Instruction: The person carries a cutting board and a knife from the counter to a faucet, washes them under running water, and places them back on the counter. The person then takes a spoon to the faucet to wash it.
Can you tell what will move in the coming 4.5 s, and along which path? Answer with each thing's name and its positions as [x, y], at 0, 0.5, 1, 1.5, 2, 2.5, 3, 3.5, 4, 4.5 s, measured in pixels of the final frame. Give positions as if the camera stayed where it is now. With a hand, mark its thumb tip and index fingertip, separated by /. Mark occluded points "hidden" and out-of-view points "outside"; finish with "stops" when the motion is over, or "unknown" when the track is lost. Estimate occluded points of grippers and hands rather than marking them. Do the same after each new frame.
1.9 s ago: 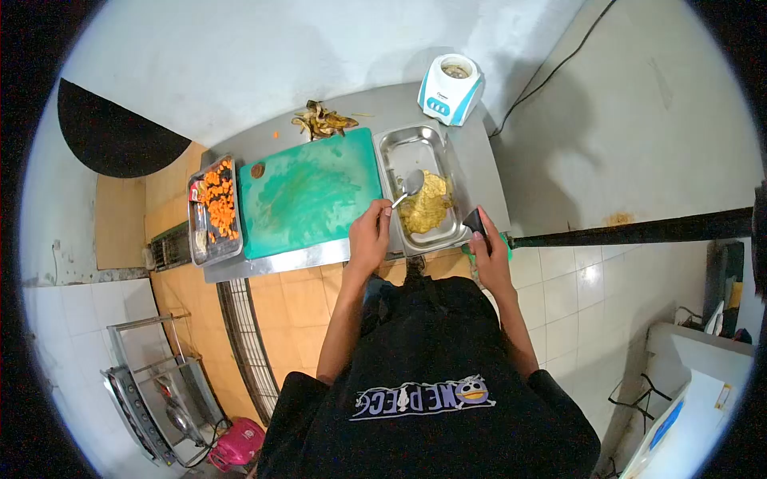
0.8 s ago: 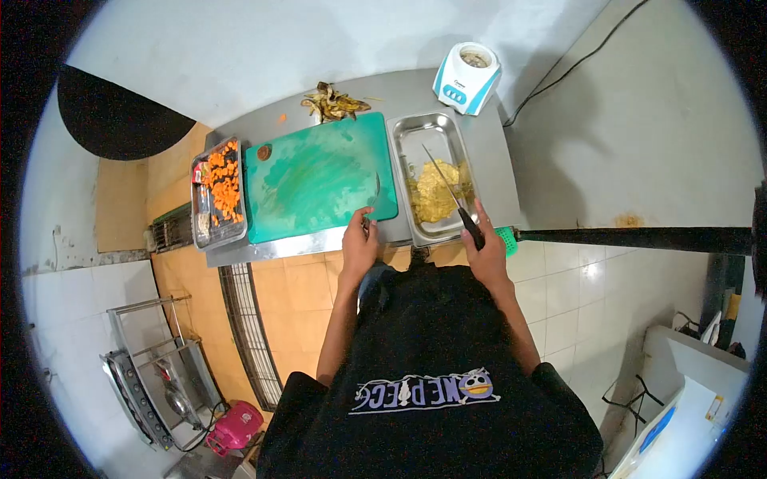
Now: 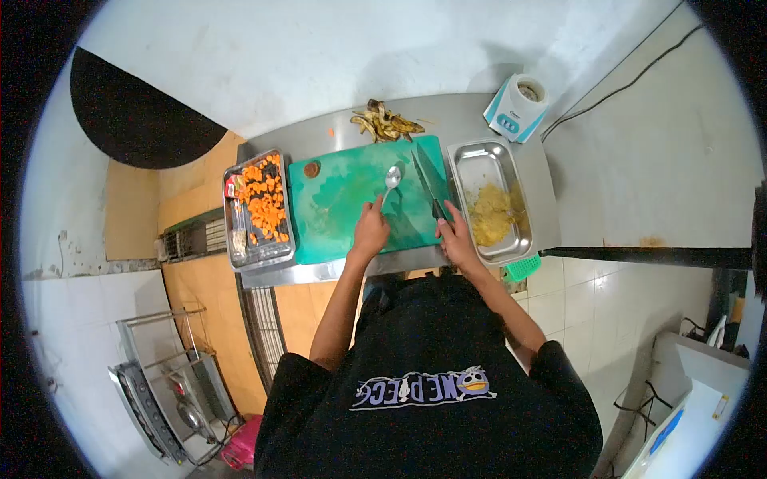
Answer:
metal spoon: [389, 186] [407, 155] [411, 161] stops
small round brown block: [312, 169] [312, 169] [312, 169] [312, 169] [312, 169] [312, 169] [312, 169] [319, 141] [315, 146] [315, 146]
left hand: [380, 217]/[377, 196] [410, 185]/[402, 162] [381, 220]/[386, 205] [326, 254]/[320, 229] [327, 210]/[292, 180] [308, 177]/[301, 160] [313, 174]/[307, 162] [319, 142]/[315, 132] [328, 244]/[308, 223] [320, 236]/[297, 223]
right hand: [440, 221]/[444, 202] [426, 233]/[451, 214] [428, 238]/[448, 214] [358, 234]/[353, 199] [339, 253]/[320, 220] [418, 246]/[435, 214] [414, 244]/[429, 211] [425, 244]/[446, 213] [425, 240]/[441, 208] [429, 233]/[452, 204]

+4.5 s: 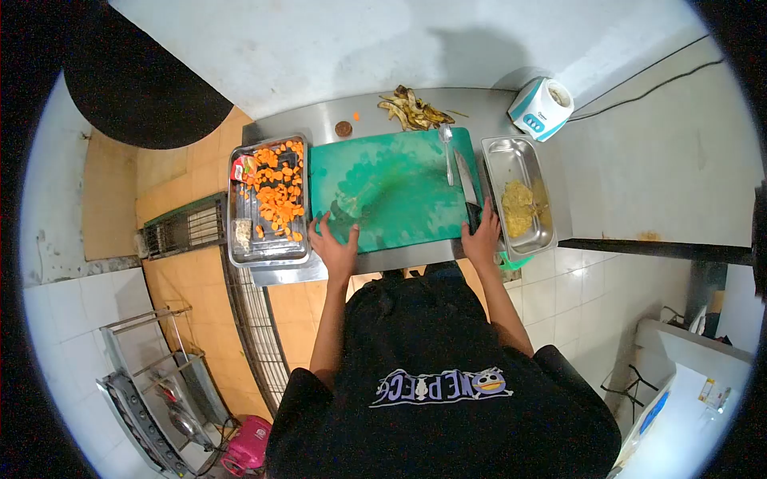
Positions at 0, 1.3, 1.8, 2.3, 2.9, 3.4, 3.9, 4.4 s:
green cutting board: [395, 189] [397, 221] [395, 226] [396, 223] [397, 224] [395, 227] [374, 231] [344, 235]
black-handled knife: [470, 196] [488, 214] [486, 218] [471, 204] [450, 144] [461, 146] [452, 144] [446, 181]
metal spoon: [447, 152] [456, 172] [457, 171] [457, 169] hidden hidden hidden [459, 170]
left hand: [355, 228]/[327, 214] [342, 262]/[323, 248] [335, 258]/[330, 246] [340, 255]/[332, 241] [341, 256]/[330, 241] [335, 254]/[327, 243] [307, 271]/[307, 256] [281, 297]/[285, 280]
right hand: [466, 225]/[491, 197] [482, 236]/[504, 216] [487, 244]/[503, 221] [477, 228]/[498, 204] [443, 159]/[476, 136] [458, 162]/[486, 138] [450, 162]/[477, 140] [448, 200]/[480, 174]

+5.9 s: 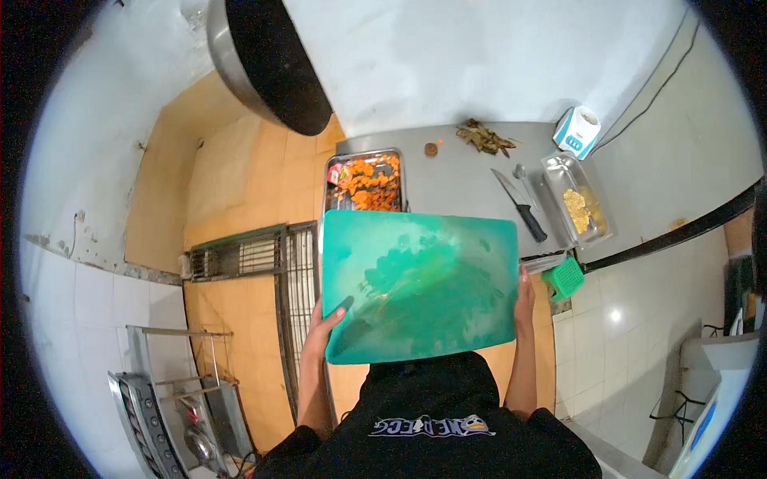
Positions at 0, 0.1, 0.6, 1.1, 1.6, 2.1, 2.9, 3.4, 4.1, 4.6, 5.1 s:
green cutting board: [422, 285] [415, 292] [322, 297] [195, 266] [198, 217] [171, 162] [155, 138] [155, 140] [147, 153] [145, 152] [147, 146]
left hand: [339, 306]/[336, 288] [339, 309]/[331, 288] [256, 328]/[251, 319] [165, 300]/[167, 297] [167, 243]/[168, 241] [148, 193]/[147, 196] [139, 160]/[140, 163] [138, 160]/[143, 159] [145, 157]/[149, 158] [143, 154]/[147, 156] [144, 150]/[147, 153]
right hand: [526, 277]/[521, 266] [521, 291]/[515, 278] [435, 267]/[439, 251] [247, 226]/[258, 211] [246, 185]/[257, 179] [208, 125]/[215, 123] [175, 112]/[180, 108] [169, 116]/[176, 115] [137, 142]/[138, 137] stops

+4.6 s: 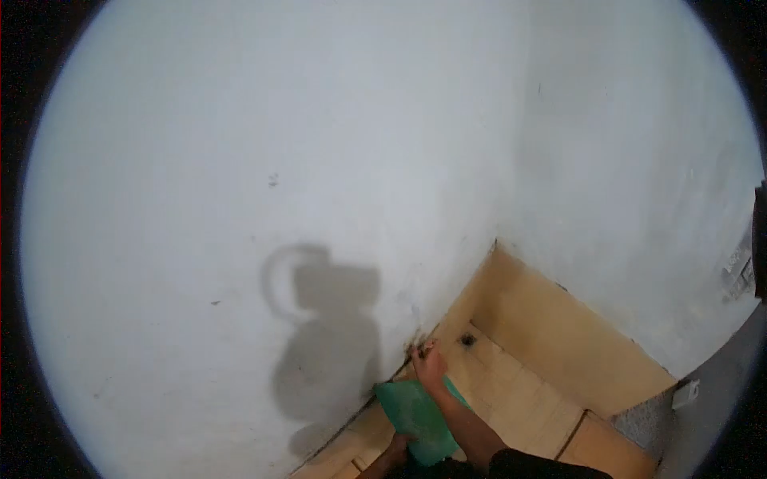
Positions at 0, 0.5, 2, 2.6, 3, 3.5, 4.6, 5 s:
green cutting board: [419, 416] [438, 403] [419, 397] stops
left hand: [417, 432]/[417, 426] [428, 432]/[425, 421] [409, 431]/[405, 429] [414, 428]/[404, 430] [415, 428]/[403, 426] [414, 424]/[403, 423] [413, 431]/[399, 431] [418, 424]/[404, 420]
right hand: [414, 351]/[430, 347] [413, 353]/[424, 343] [434, 389]/[440, 372] [430, 384]/[437, 369] [429, 387]/[433, 374] [414, 390]/[424, 371] [426, 365]/[426, 352] [439, 364]/[434, 359]

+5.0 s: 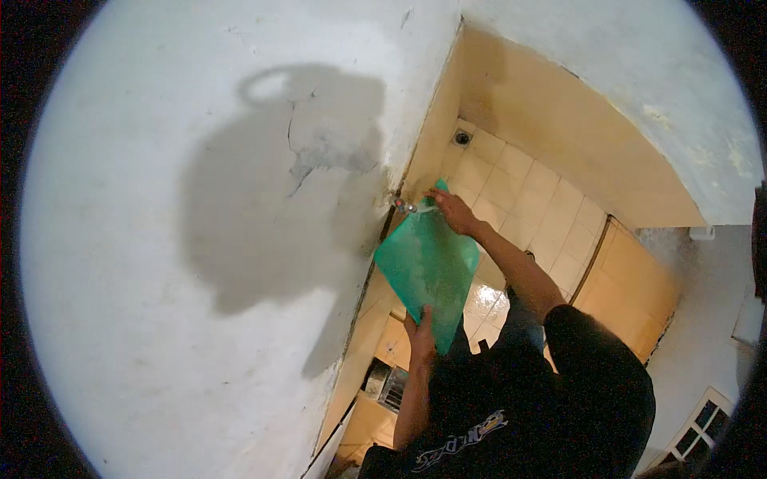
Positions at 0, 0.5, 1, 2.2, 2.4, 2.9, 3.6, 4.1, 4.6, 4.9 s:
green cutting board: [429, 263] [426, 267] [454, 309] [576, 474] outside outside outside outside outside outside
left hand: [431, 304]/[414, 296] [416, 306]/[411, 296] [454, 353]/[445, 340] outside outside outside outside outside outside outside
right hand: [435, 204]/[426, 196] [437, 223]/[438, 202] [499, 276]/[494, 268] [614, 442]/[638, 414] [620, 458]/[640, 431] outside/[642, 458] outside outside outside outside

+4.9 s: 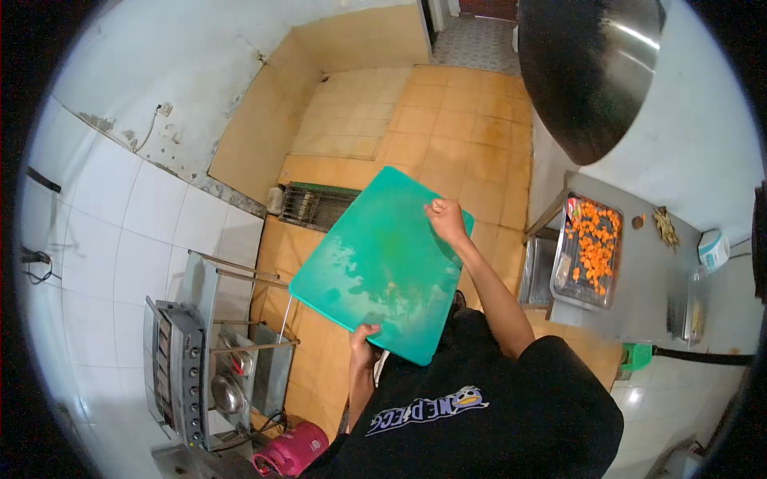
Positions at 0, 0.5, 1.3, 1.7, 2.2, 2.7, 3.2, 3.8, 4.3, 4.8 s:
green cutting board: [383, 266] [392, 359] [538, 386] [572, 388] [507, 385] [391, 289] [320, 146] [279, 90] [265, 69] [262, 62]
black-handled knife: [674, 302] [674, 302] [674, 302] [673, 293] [617, 300] [463, 223] [398, 142] [333, 66] [277, 75] [288, 61]
left hand: [370, 326]/[380, 310] [369, 404]/[365, 392] [526, 411]/[513, 401] [564, 412]/[553, 403] [496, 409]/[484, 398] [376, 322]/[366, 312] [298, 162]/[293, 164] [265, 106]/[270, 109] [261, 76]/[262, 81] [259, 67]/[259, 71]
right hand: [427, 206]/[437, 214] [475, 323]/[478, 312] [671, 303]/[674, 296] [672, 309]/[680, 298] [619, 318]/[623, 303] [465, 246]/[466, 248] [393, 151]/[398, 160] [328, 71]/[334, 76] [283, 69]/[288, 72] [290, 58]/[295, 60]

